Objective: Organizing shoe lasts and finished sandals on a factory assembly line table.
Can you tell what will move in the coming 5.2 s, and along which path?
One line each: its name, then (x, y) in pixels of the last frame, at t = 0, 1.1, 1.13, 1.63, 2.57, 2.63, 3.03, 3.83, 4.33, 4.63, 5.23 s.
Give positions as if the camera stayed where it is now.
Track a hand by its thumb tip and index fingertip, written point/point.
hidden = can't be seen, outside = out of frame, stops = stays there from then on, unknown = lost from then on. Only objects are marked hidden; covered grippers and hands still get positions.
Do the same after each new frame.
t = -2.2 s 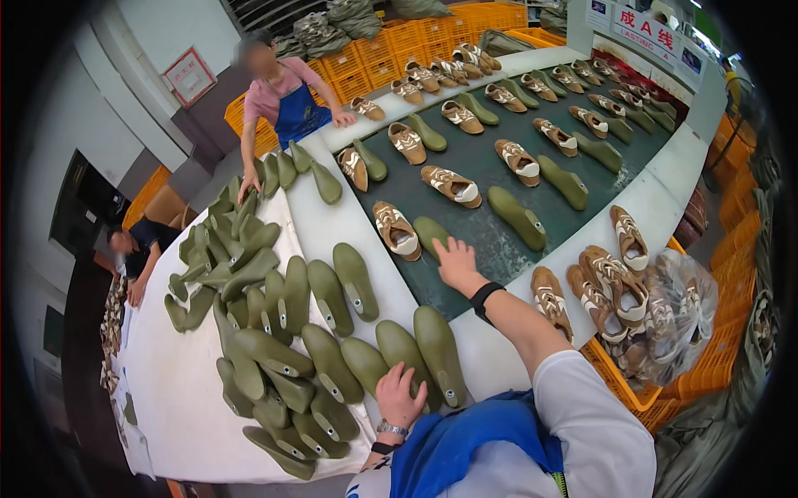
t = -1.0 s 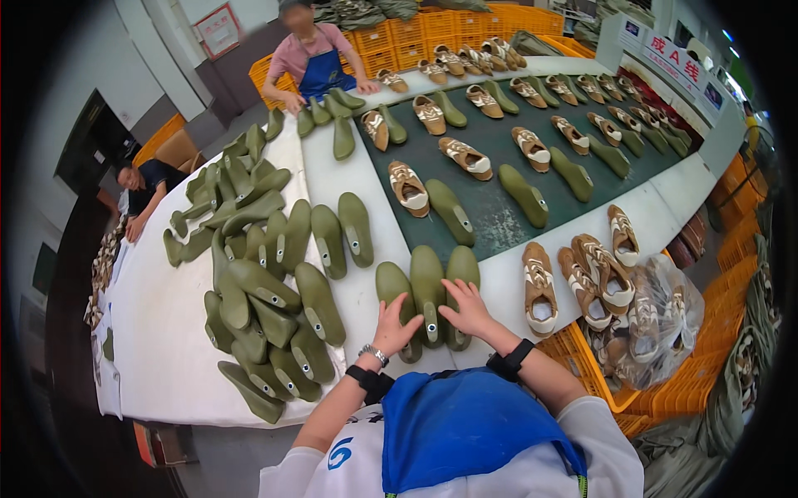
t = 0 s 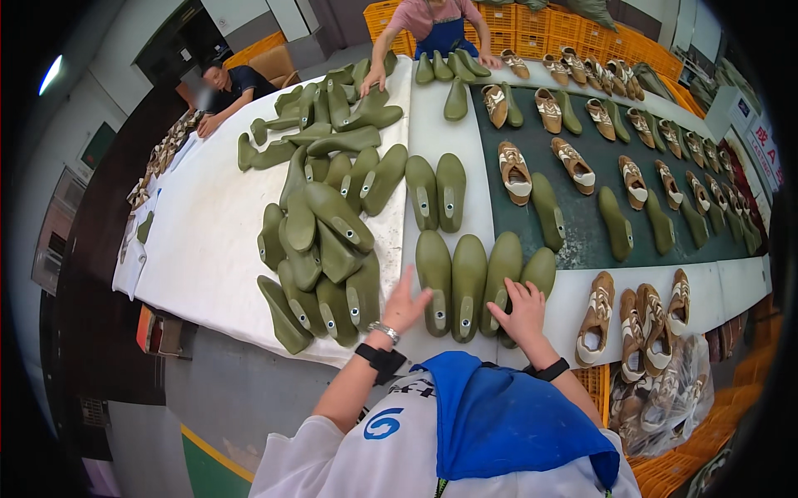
green shoe last: (339, 217) (401, 208) (402, 208) (418, 186) stops
green shoe last: (363, 293) hidden hidden hidden (357, 283) (357, 284) (355, 282) (383, 284) (394, 279) stops
green shoe last: (335, 311) hidden hidden hidden hidden hidden (330, 253) (351, 275) stops
green shoe last: (337, 255) (337, 255) (337, 255) (337, 255) (337, 255) (337, 255) (337, 255) (337, 255) (308, 218) (307, 222) (369, 255)
left hand: (427, 296)/(409, 267) (396, 222)/(382, 200) (399, 220)/(385, 199) (427, 195)/(413, 174) (355, 263)/(320, 253) (355, 254)/(319, 248) (329, 255)/(324, 256) (372, 297)/(347, 278) (339, 246)/(338, 236) (334, 233)/(334, 230) (345, 216)/(347, 210)

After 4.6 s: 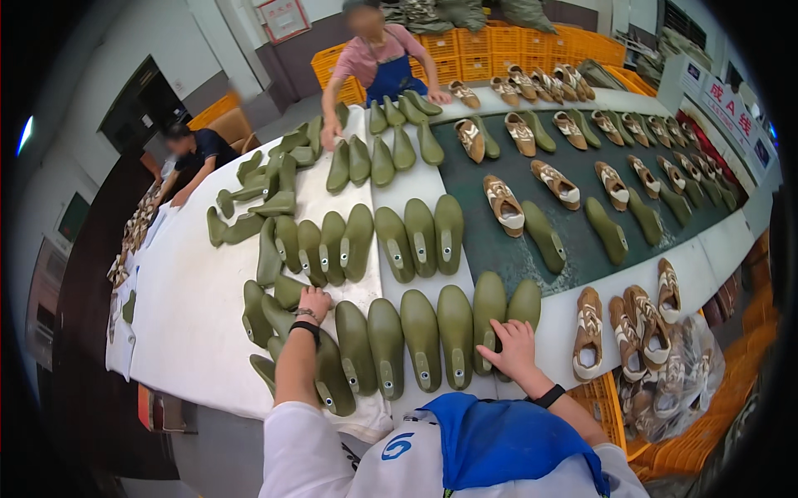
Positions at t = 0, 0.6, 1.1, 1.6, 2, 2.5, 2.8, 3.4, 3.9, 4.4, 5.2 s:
green shoe last: (293, 294) (362, 324) (372, 346) (364, 340) (364, 340) (364, 340) (364, 340) (364, 340) hidden hidden hidden
green shoe last: (449, 233) (449, 233) (449, 233) (451, 230) (457, 225) (476, 241) (480, 241) (489, 236) stops
brown and white sneaker: (587, 332) (587, 332) (587, 332) (587, 332) (587, 332) (587, 332) (587, 332) (587, 332) (587, 332) (591, 331) (538, 329)
left hand: (321, 301)/(321, 298) (333, 297)/(333, 288) (401, 338)/(399, 308) (421, 378)/(410, 351) (419, 381)/(408, 354) unknown
right hand: (481, 348)/(495, 322) (478, 347)/(493, 320) (481, 345)/(493, 323) (450, 261)/(451, 241) (464, 248)/(454, 229) (486, 268)/(475, 252) (498, 267)/(495, 253) (481, 349)/(485, 324) (497, 358)/(499, 330) (587, 388)/(589, 367) (545, 369)/(546, 346)

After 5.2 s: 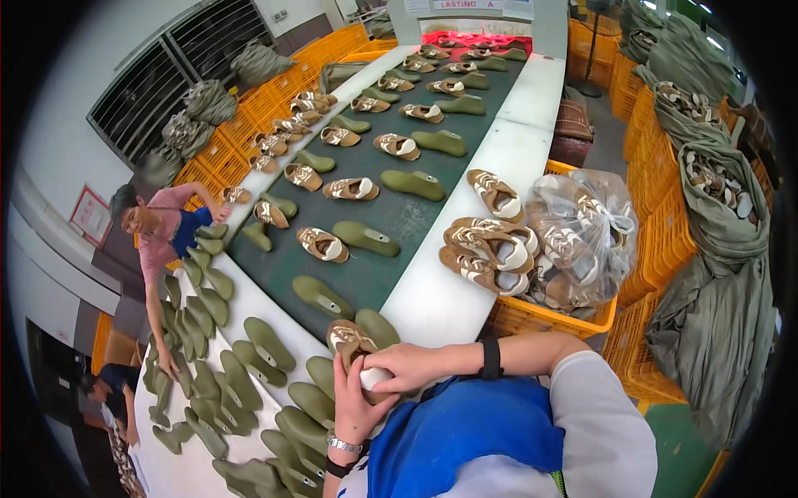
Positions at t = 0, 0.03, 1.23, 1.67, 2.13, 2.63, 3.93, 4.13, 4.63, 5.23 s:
brown and white sneaker: (360, 357) (361, 356) (274, 297) (342, 243) (342, 243) hidden hidden hidden hidden hidden
left hand: (389, 399)/(355, 366) (393, 396)/(362, 362) (295, 302)/(288, 287) (496, 386)/(518, 351) (610, 299)/(623, 272) (598, 283)/(605, 258) (692, 187)/(689, 178) (694, 201)/(688, 185) (695, 169)/(695, 179) (695, 183)/(693, 180)
right hand: (378, 388)/(366, 370) (376, 389)/(362, 373) (434, 332)/(430, 315) (467, 368)/(457, 356) (636, 337)/(635, 333) (634, 385)/(632, 381) (710, 292)/(706, 287) (714, 275)/(711, 271) (712, 244)/(712, 240) (713, 194)/(715, 192)

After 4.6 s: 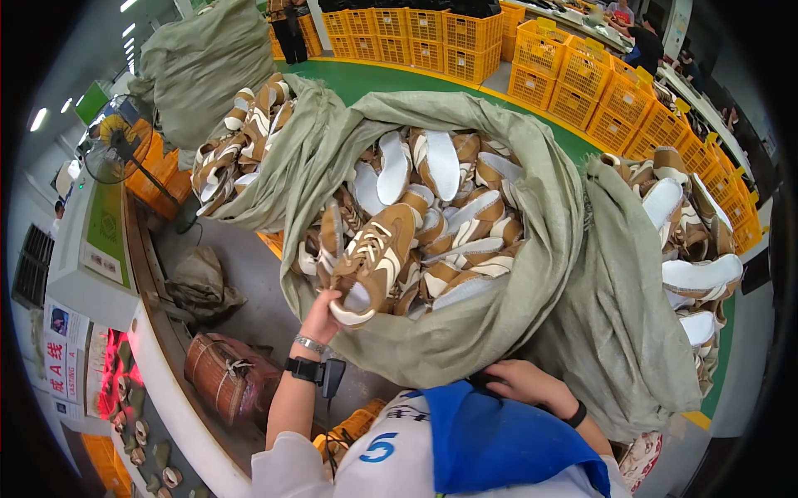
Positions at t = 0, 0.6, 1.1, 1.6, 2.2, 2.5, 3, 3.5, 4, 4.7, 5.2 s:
brown and white sneaker: (373, 263) (386, 262) (386, 262) (386, 262) (385, 248) (397, 280) (397, 280) (397, 280) hidden hidden hidden
brown and white sneaker: hidden (363, 255) (323, 262) (241, 257) (334, 250) (334, 267) (322, 272) (310, 273) (319, 268) (296, 267) (308, 266)
brown and white sneaker: hidden hidden hidden hidden (455, 271) (455, 271) (490, 272) (462, 179) (367, 236) (322, 241) (314, 247)
left hand: (338, 291)/(352, 287) (358, 279)/(349, 265) (304, 268)/(315, 241) (224, 259)/(228, 247) (320, 244)/(324, 218) (324, 270)/(330, 248) (301, 267)/(311, 257) (289, 270)/(300, 259) (298, 263)/(308, 251) (281, 267)/(293, 259) (299, 278)/(301, 254)
right hand: (491, 389)/(482, 372) (415, 353)/(410, 326) (320, 276)/(327, 263) (327, 253)/(333, 261) (352, 291)/(368, 282) (307, 326)/(322, 316) (528, 270)/(524, 238) (488, 198)/(525, 198) (341, 272)/(347, 251) (324, 293)/(322, 270) (412, 305)/(421, 304)

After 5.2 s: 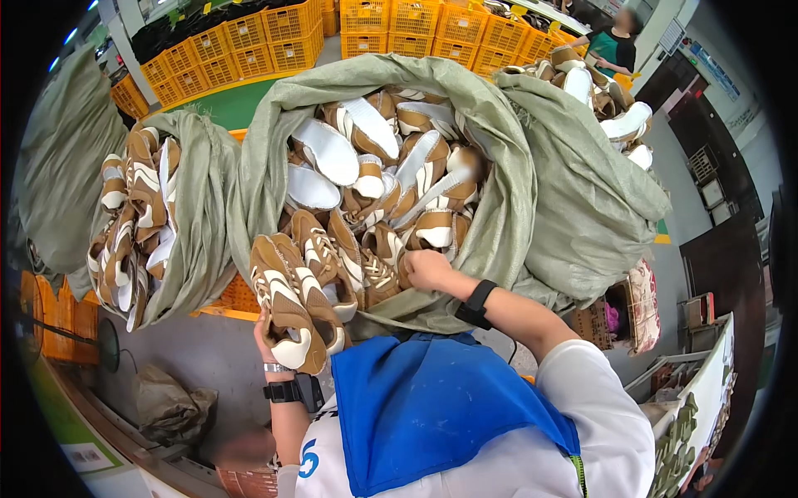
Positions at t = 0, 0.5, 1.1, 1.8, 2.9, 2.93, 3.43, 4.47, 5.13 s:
brown and white sneaker: (284, 306) (284, 297) (274, 297) (262, 296) (257, 311) (258, 312) (292, 309) (241, 266) (290, 250)
brown and white sneaker: hidden (432, 212) (339, 304) (211, 324) (216, 341) (218, 343) (251, 333) (264, 284) (294, 268)
brown and white sneaker: (380, 265) (380, 265) (377, 269) (375, 271) (395, 219) (393, 226) (375, 276) (384, 256) (384, 256)
brown and white sneaker: hidden hidden hidden hidden hidden hidden hidden (331, 292) (299, 318)
left hand: (286, 323)/(266, 300) (260, 305)/(262, 284) (306, 275)/(308, 248) (225, 330)/(221, 310) (213, 343)/(212, 323) (215, 342)/(214, 323) (240, 345)/(243, 328) (273, 313)/(224, 291) (287, 336)/(266, 298)
right hand: (409, 276)/(415, 270) (468, 186)/(458, 188) (309, 221)/(303, 219) (384, 291)/(386, 256) (424, 186)/(414, 180) (418, 193)/(407, 187) (373, 248)/(375, 229) (381, 336)/(361, 286) (333, 364)/(320, 291)

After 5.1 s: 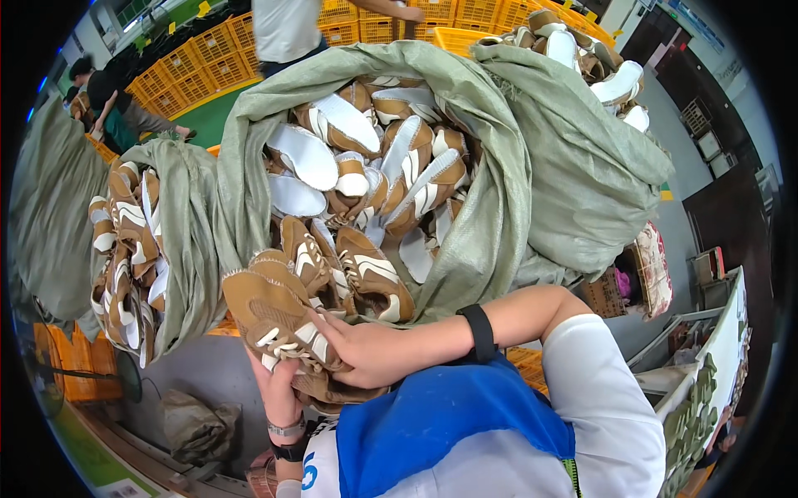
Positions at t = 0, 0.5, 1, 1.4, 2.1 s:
brown and white sneaker: (277, 268) (255, 305) (260, 291) (208, 293) hidden
brown and white sneaker: (284, 286) (243, 330) (249, 317) (200, 316) hidden
brown and white sneaker: (297, 336) (241, 372) (252, 367) (216, 374) (211, 332)
brown and white sneaker: hidden (485, 210) (443, 205) (454, 164) (290, 335)
left hand: (287, 357)/(262, 320) (240, 379)/(219, 360) (232, 363)/(234, 350) (183, 379)/(184, 352) (215, 357)/(232, 325)
right hand: (338, 378)/(313, 305) (500, 233)/(477, 209) (461, 200)/(447, 197) (472, 155)/(467, 138) (240, 292)/(244, 257)

